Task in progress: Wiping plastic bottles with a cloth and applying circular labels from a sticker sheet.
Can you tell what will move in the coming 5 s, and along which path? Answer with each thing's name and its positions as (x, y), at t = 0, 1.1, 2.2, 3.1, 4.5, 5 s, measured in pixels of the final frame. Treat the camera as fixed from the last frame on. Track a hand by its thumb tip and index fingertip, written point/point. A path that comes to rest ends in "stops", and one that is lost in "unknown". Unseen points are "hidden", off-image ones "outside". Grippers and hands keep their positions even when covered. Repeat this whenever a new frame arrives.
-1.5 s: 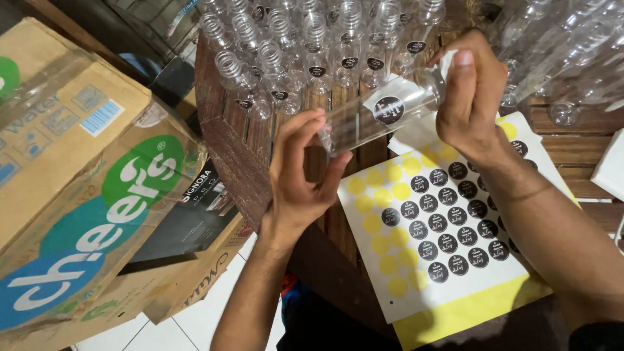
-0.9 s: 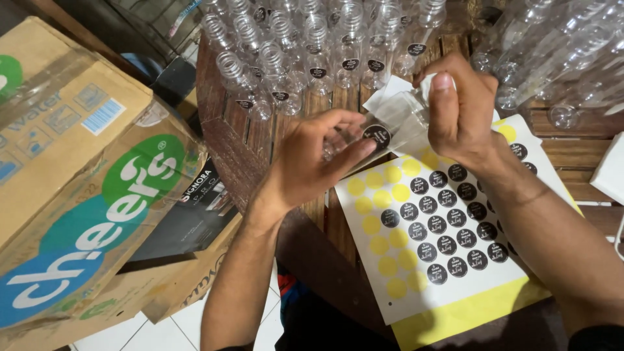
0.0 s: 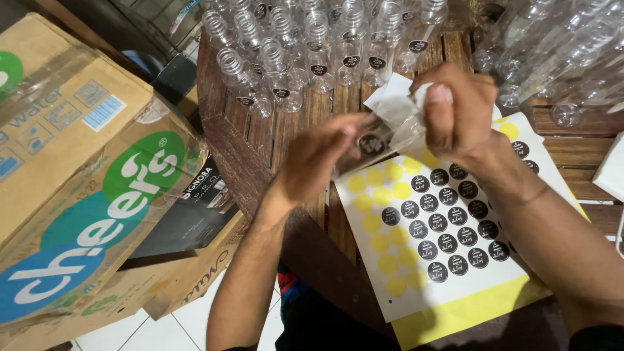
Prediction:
clear plastic bottle with round black label: (380, 137) (389, 101) (376, 107) (370, 112) (369, 105) (329, 116)
white wiping cloth: (421, 98) (471, 64) (448, 71) (435, 67) (422, 77) (431, 74)
left hand: (343, 132)/(368, 112) (334, 138)/(325, 105) (313, 129)/(312, 105) (335, 146)/(319, 113) (341, 145)/(312, 99) (270, 91)/(282, 73)
right hand: (440, 94)/(420, 98) (493, 62)/(465, 61) (463, 67)/(440, 67) (450, 58)/(421, 68) (444, 49)/(432, 79) (453, 34)/(411, 53)

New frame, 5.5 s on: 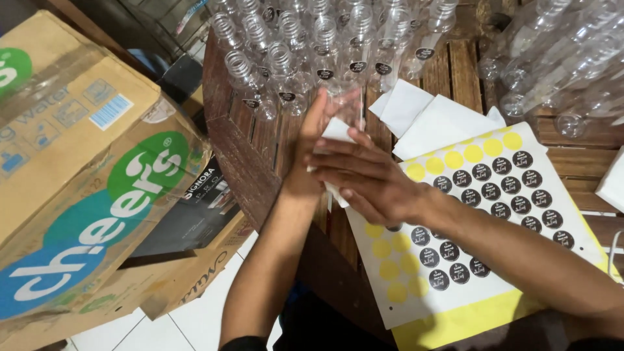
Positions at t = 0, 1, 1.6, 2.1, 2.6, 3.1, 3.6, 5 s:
clear plastic bottle with round black label: (343, 137) (358, 119) (354, 146) (352, 147) (355, 143) (355, 145) (365, 147) (355, 138)
white wiping cloth: (334, 151) (412, 86) (353, 122) (373, 117) (404, 82) (384, 84) (398, 97) (397, 82)
left hand: (321, 94)/(361, 93) (329, 73)/(365, 71) (328, 95)/(370, 85) (323, 101)/(367, 98) (334, 95)/(366, 87) (328, 96)/(361, 87) (352, 105)/(382, 101) (328, 98)/(352, 91)
right hand: (343, 191)/(314, 177) (442, 50)/(407, 50) (359, 134)/(347, 114) (362, 136)/(367, 74) (399, 80)/(407, 81) (399, 85)/(411, 106) (406, 79)/(396, 75) (408, 87)/(409, 76)

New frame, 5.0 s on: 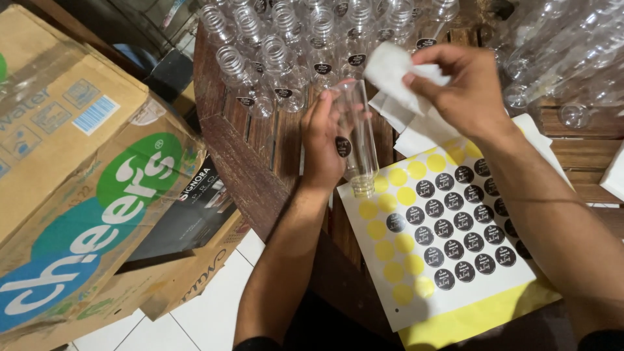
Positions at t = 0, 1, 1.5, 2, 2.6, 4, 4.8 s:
clear plastic bottle with round black label: (356, 137) (367, 161) (366, 150) (364, 151) (367, 162) (413, 189) (388, 190)
white wiping cloth: (398, 76) (383, 158) (374, 203) (373, 209) hidden (574, 46) (416, 198)
left hand: (326, 96)/(351, 87) (351, 114)/(373, 104) (355, 109)/(386, 113) (353, 107)/(374, 110) (364, 108)/(379, 124) (434, 150)/(440, 158) (384, 133)/(389, 164)
right hand: (409, 82)/(410, 70) (361, 161)/(333, 138) (351, 158)/(324, 141) (352, 167)/(325, 144) (355, 145)/(327, 135) outside (388, 140)/(381, 155)

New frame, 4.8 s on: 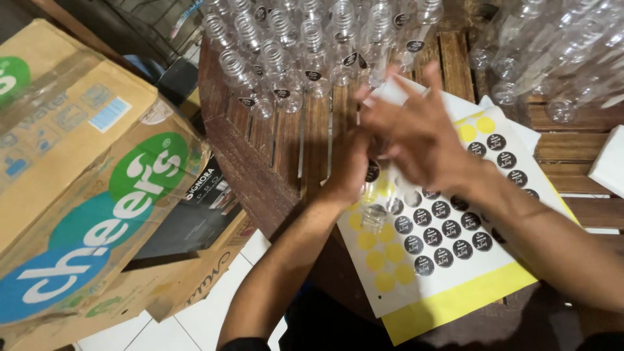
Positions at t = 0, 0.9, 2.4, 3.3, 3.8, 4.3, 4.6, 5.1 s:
clear plastic bottle with round black label: (381, 180) (378, 184) (375, 152) (386, 162) (388, 171) (388, 173) (384, 171) (388, 147)
white wiping cloth: (408, 187) hidden (386, 174) (393, 202) hidden hidden hidden hidden
left hand: (376, 127)/(382, 156) (376, 126)/(386, 141) (359, 115)/(380, 112) (372, 124)/(388, 117) (382, 126)/(407, 129) (389, 129)/(404, 143) (390, 129)/(396, 148) (385, 123)/(399, 137)
right hand: (380, 133)/(373, 147) (369, 161)/(355, 131) (391, 144)/(380, 145) (387, 169)/(365, 167) (395, 133)/(368, 91) (394, 141)/(373, 128) (377, 166)/(347, 146) (357, 202)/(328, 173)

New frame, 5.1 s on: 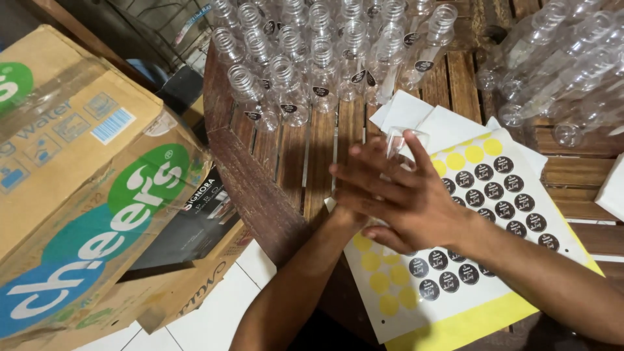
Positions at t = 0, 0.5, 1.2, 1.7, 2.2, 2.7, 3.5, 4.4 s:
clear plastic bottle with round black label: (398, 171) (398, 179) (397, 198) (402, 187) (405, 173) (412, 172) (409, 189) (384, 170)
white wiping cloth: hidden hidden hidden hidden hidden hidden (414, 126) (394, 185)
left hand: (395, 147)/(408, 160) (352, 150)/(356, 151) (396, 170)/(409, 166) (400, 164)/(399, 161) (384, 178)/(387, 138) (363, 149)/(415, 151) (399, 151)/(438, 157) (379, 144)/(404, 148)
right hand: (366, 227)/(336, 195) (373, 220)/(345, 192) (383, 180)/(358, 170) (363, 194)/(345, 193) (349, 258)/(338, 218) (361, 230)/(334, 199) (432, 152)/(410, 94) (403, 171)/(403, 154)

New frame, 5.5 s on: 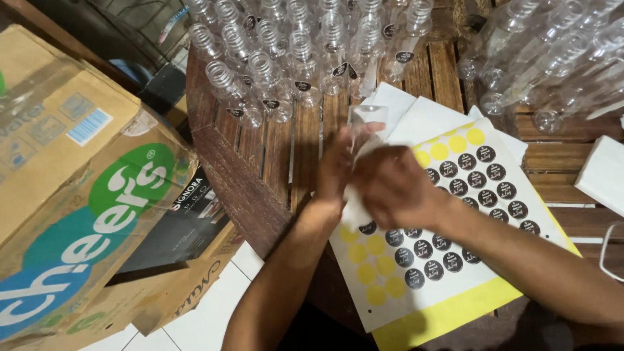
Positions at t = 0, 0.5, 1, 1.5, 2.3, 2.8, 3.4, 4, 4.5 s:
clear plastic bottle with round black label: (363, 156) (368, 166) (369, 172) (364, 157) (367, 165) (365, 164) (360, 154) (357, 150) (359, 149)
white wiping cloth: (359, 195) (391, 135) (383, 162) (360, 163) (378, 151) (381, 137) (360, 159) (348, 179) (351, 192)
left hand: (362, 120)/(374, 133) (351, 132)/(386, 131) (363, 139)/(375, 145) (345, 130)/(371, 122) (359, 139)/(375, 143) (362, 135)/(378, 132) (345, 131)/(364, 132) (338, 129)/(373, 125) (339, 127)/(363, 138)
right hand: (369, 192)/(354, 185) (403, 119)/(392, 117) (388, 150)/(375, 150) (374, 185)/(355, 171) (384, 154)/(373, 156) (382, 148)/(375, 158) (368, 182)/(360, 182) (352, 193)/(343, 199) (380, 217)/(348, 193)

